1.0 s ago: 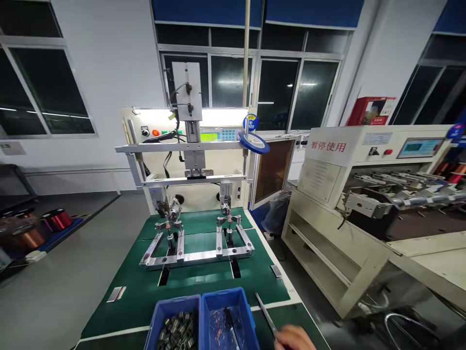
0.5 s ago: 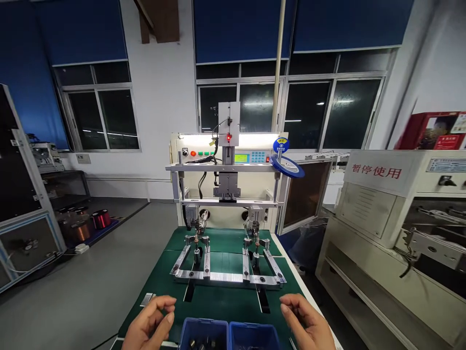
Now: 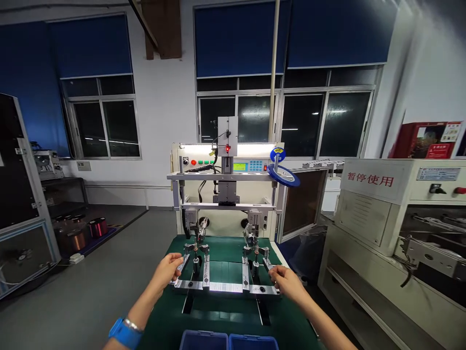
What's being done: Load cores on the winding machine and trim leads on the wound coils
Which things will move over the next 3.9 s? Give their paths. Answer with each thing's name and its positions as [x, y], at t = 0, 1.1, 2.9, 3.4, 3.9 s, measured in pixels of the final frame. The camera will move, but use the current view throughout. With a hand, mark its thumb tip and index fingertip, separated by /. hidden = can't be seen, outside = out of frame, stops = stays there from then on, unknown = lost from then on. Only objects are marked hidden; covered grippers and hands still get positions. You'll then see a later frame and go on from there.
left hand: [185, 255]/[182, 257] [196, 237]/[199, 247] outside outside unknown
right hand: [264, 268]/[269, 276] [256, 242]/[252, 249] unknown

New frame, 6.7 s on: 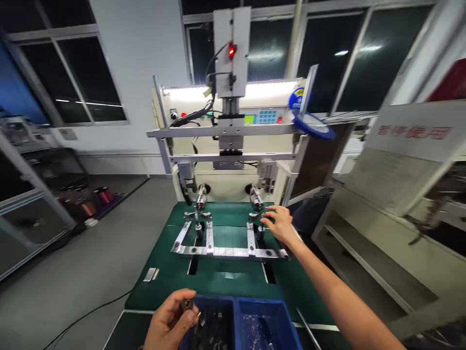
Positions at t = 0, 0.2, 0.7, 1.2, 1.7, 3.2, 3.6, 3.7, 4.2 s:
dark slotted stator core: [188, 305] [188, 305] [188, 313] [184, 307] [182, 302] hidden hidden hidden [213, 308]
right hand: [260, 216]/[263, 216] [260, 217]/[261, 218] [261, 216]/[261, 218] [262, 218]/[261, 218] [259, 218]/[261, 214] [261, 220]/[261, 216] [260, 223]/[262, 220] [257, 225]/[264, 222] outside/[234, 309]

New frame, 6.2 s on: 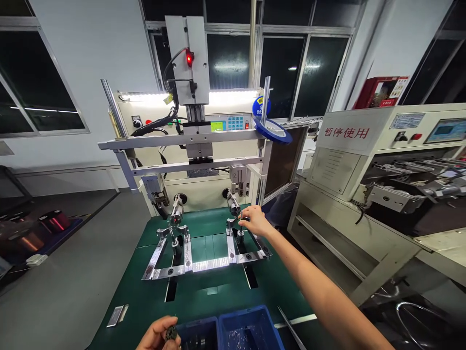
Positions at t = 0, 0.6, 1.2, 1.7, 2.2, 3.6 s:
dark slotted stator core: hidden hidden [171, 329] [177, 338] [168, 266] [173, 227]

